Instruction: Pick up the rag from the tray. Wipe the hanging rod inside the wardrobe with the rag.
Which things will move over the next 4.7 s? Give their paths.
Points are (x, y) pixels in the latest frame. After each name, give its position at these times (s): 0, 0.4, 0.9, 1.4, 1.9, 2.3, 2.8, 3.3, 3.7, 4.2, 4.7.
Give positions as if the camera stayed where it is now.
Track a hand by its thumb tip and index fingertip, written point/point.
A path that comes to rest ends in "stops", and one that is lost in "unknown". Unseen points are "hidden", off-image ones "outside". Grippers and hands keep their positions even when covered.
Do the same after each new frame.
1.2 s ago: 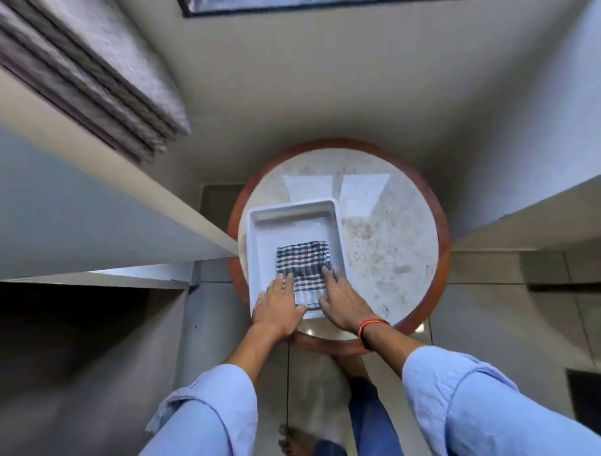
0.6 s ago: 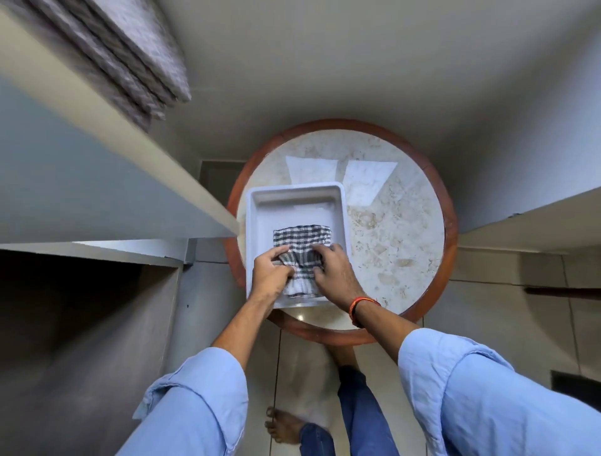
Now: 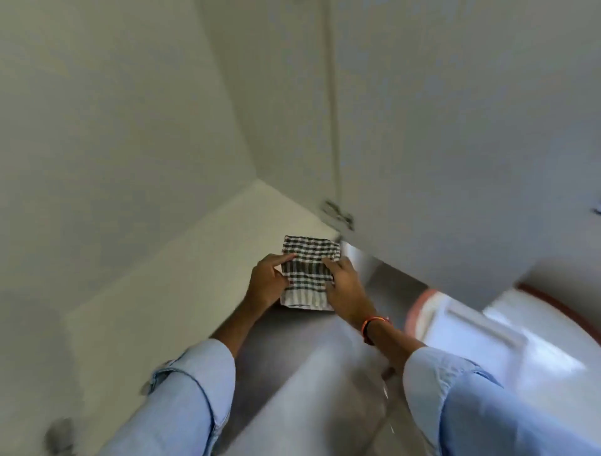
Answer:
black and white checkered rag: (309, 272) outside hidden hidden hidden hidden hidden hidden hidden hidden hidden
left hand: (282, 288)/(294, 262) outside unknown
right hand: (337, 290)/(327, 264) (24, 32)/outside unknown

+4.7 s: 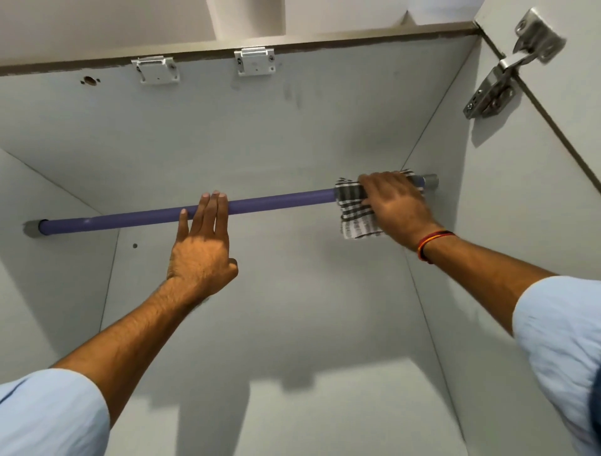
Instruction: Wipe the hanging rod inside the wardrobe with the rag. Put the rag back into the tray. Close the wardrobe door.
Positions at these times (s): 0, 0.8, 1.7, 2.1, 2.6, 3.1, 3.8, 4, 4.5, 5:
black and white checkered rag: (373, 205) (413, 241) hidden hidden hidden hidden hidden hidden hidden hidden
wardrobe door with lock: (559, 70) (559, 70) (559, 70) (559, 70) (559, 70) (559, 70) hidden hidden hidden outside
left hand: (232, 258)/(218, 196) (356, 219)/(360, 215) unknown
right hand: (369, 196)/(368, 178) (421, 227)/(427, 213) unknown

